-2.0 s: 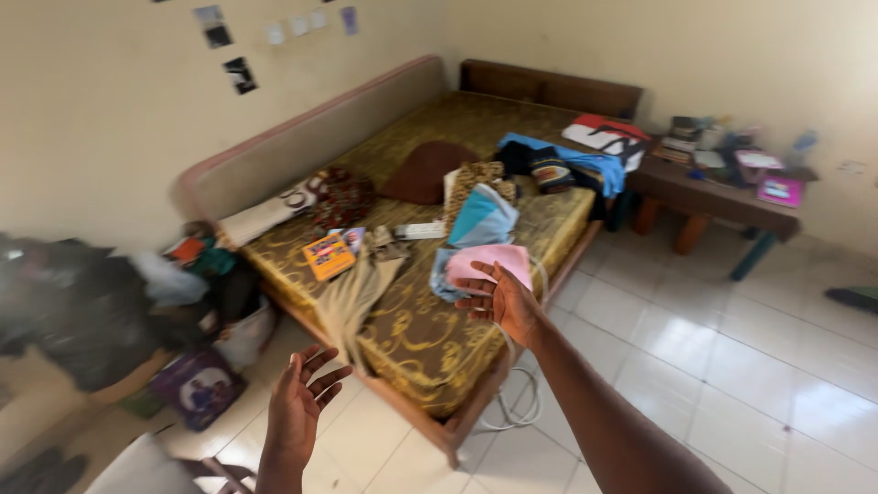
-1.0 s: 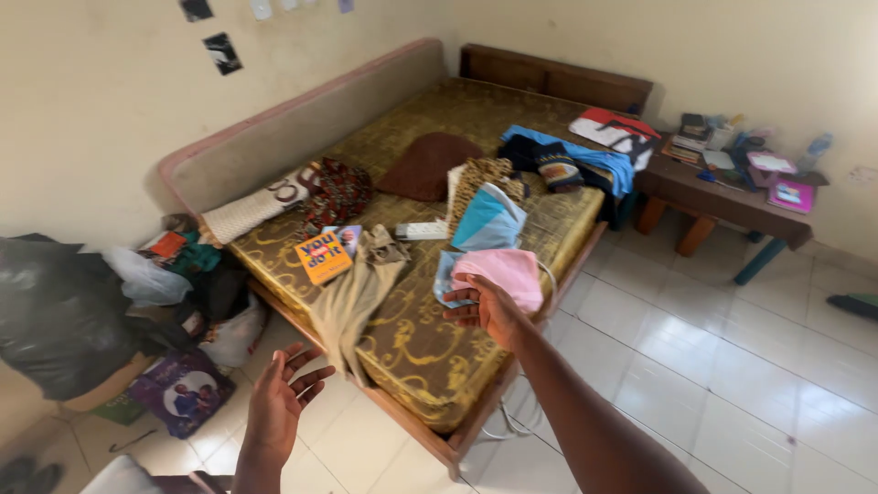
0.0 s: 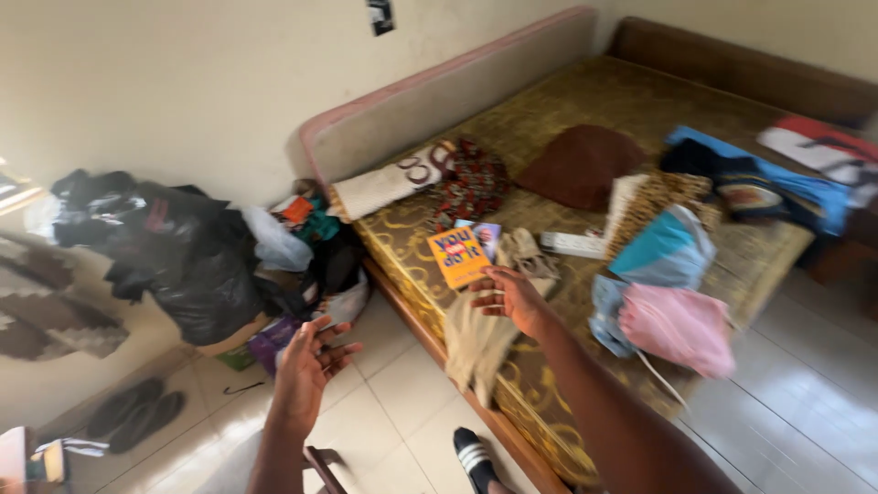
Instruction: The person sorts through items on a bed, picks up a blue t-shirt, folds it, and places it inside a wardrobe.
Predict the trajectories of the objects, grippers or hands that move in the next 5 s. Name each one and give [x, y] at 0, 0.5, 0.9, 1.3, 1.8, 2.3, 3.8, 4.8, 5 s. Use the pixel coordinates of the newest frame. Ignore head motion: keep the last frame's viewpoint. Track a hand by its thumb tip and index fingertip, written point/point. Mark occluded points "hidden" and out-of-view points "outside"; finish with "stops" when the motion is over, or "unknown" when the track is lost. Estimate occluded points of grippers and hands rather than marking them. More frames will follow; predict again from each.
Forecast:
orange "You Can Do It" book: [460, 257] [460, 257] [459, 252] [462, 262] [461, 266] [463, 267] [22, 438] hidden hidden
left hand: [304, 325]/[330, 318] [309, 214]/[327, 220] [314, 197]/[332, 201] [324, 199]/[342, 203] [336, 207]/[353, 215] [333, 223]/[350, 229] outside unknown
right hand: [491, 271]/[481, 271] [453, 223]/[451, 229] [468, 244]/[471, 247] [471, 260]/[480, 254] [475, 269]/[492, 258] [479, 282]/[505, 270] [89, 422]/[90, 429] unknown

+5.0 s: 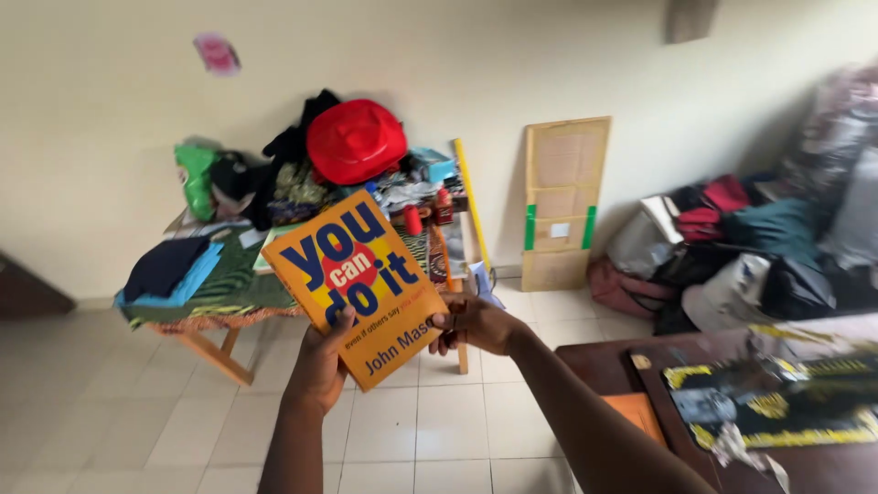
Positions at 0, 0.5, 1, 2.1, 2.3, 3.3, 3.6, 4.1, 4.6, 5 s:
orange "You Can Do It" book: [357, 288] [258, 297] [128, 270] [123, 203] [151, 200] [167, 181] [159, 172] [189, 186] [220, 187] [256, 196]
green "Blessing" book: [273, 250] [273, 250] [273, 250] [273, 250] [285, 239] [277, 229] [265, 211] [249, 167] [250, 135] [254, 105]
left hand: [351, 307]/[356, 294] [253, 306]/[252, 301] [124, 279]/[131, 276] [120, 203]/[123, 208] [146, 197]/[148, 201] [161, 181]/[167, 184] [154, 174]/[161, 175] [184, 186]/[193, 186] [214, 184]/[223, 183] [250, 193]/[256, 196]
right hand: [436, 310]/[424, 311] [364, 281]/[350, 282] [290, 243]/[287, 242] [309, 245]/[315, 249] [308, 249]/[319, 255] [306, 236]/[309, 233] [301, 222]/[305, 220] [295, 188]/[297, 191] [306, 156]/[309, 161] [312, 126]/[313, 131]

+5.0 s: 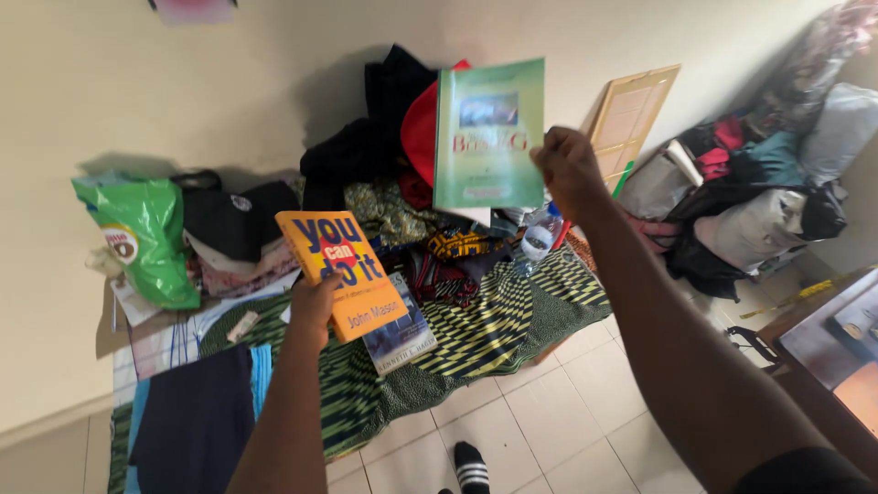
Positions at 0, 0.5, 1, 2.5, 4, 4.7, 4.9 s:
orange "You Can Do It" book: [342, 273] [389, 295] [388, 305] [318, 459] [318, 459] [318, 459] hidden
green "Blessing" book: [490, 134] [494, 101] [485, 120] [241, 298] [373, 303] [389, 329] [387, 334]
left hand: [340, 273]/[339, 273] [381, 304]/[378, 305] [380, 321]/[355, 306] [222, 298]/[224, 274] [256, 324]/[246, 306] [251, 330]/[244, 325] [258, 341]/[251, 339]
right hand: [529, 151]/[545, 162] [537, 116]/[549, 122] [526, 129]/[539, 135] [362, 258]/[365, 265] [399, 299]/[399, 286] [406, 319]/[407, 308] [406, 323]/[409, 318]

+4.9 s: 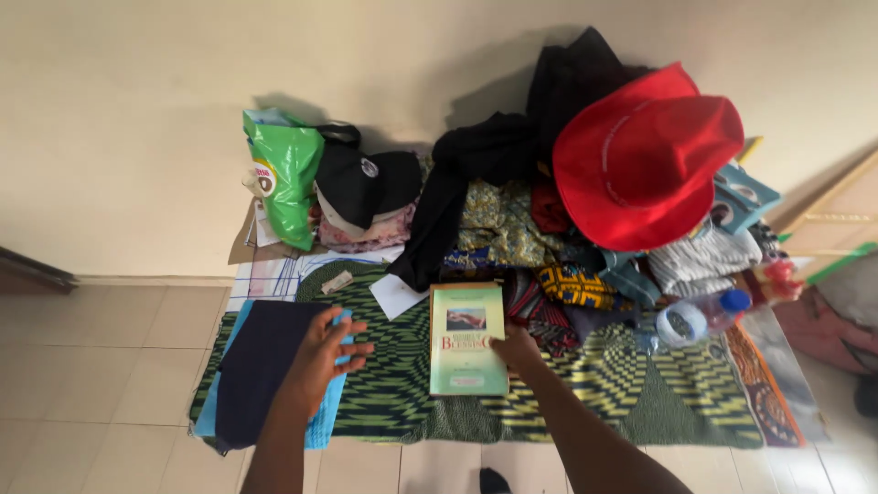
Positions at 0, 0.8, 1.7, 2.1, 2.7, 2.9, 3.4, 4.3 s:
green "Blessing" book: [468, 339] [452, 399] hidden hidden hidden hidden hidden hidden
left hand: [344, 317]/[341, 307] outside unknown
right hand: [491, 337]/[497, 332] [145, 371]/[129, 381] unknown

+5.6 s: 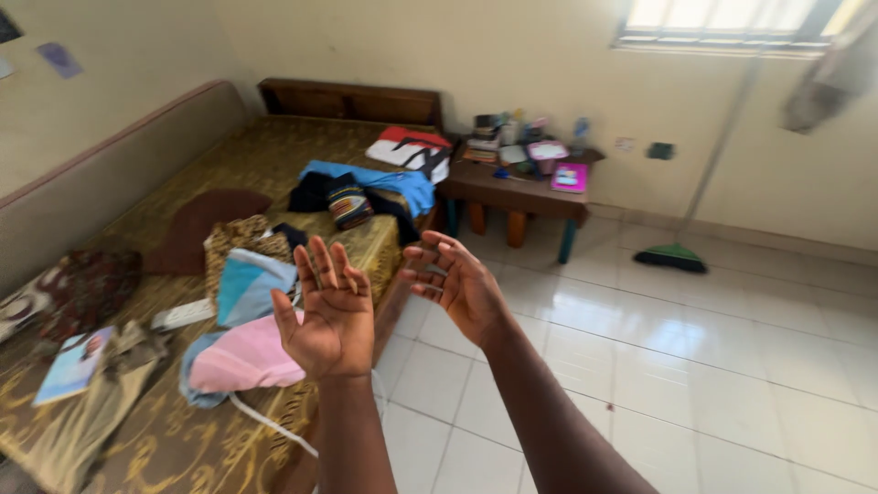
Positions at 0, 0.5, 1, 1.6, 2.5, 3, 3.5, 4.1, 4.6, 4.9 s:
turquoise and light blue t-shirt: [252, 285] [252, 285] [252, 285] [256, 284] [261, 299] [262, 298] [268, 301] [250, 219] [279, 160] [340, 160]
left hand: [270, 294]/[297, 253] [128, 268]/[156, 238] [73, 234]/[93, 214] [95, 234]/[119, 226] [115, 273]/[137, 264] [127, 274]/[149, 265] [132, 266]/[156, 256] [121, 239]/[147, 227] [110, 194]/[143, 182] [171, 174]/[204, 164]
right hand: [446, 246]/[426, 236] [309, 200]/[295, 201] [250, 209]/[248, 214] [261, 265]/[258, 251] [260, 282]/[262, 278] [261, 288]/[272, 284] [270, 284]/[277, 285] [260, 203]/[257, 206] [300, 149]/[297, 145] [362, 147]/[363, 141]

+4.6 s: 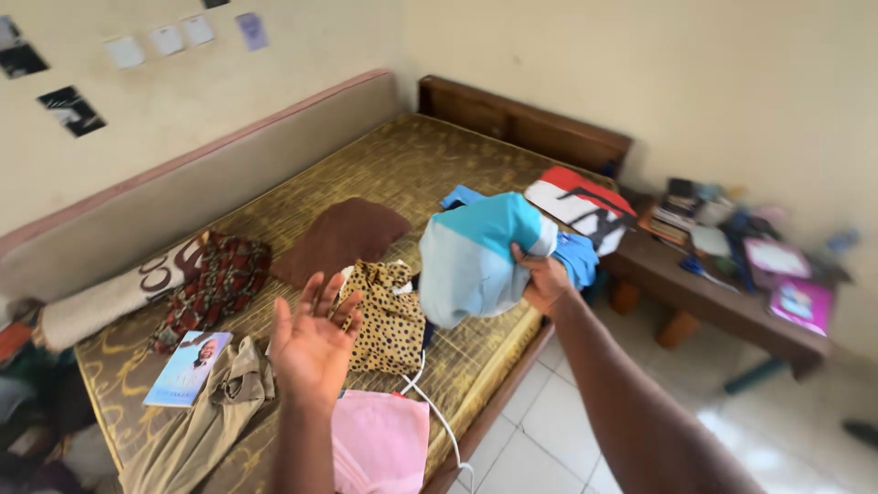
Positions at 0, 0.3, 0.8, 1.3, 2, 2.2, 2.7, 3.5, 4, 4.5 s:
turquoise and light blue t-shirt: [480, 258] [588, 306] outside outside hidden hidden hidden outside outside outside
left hand: [277, 300]/[318, 280] [362, 295]/[406, 282] [623, 296]/[678, 304] outside outside outside outside outside outside outside
right hand: [511, 247]/[503, 234] [630, 296]/[619, 274] outside outside unknown

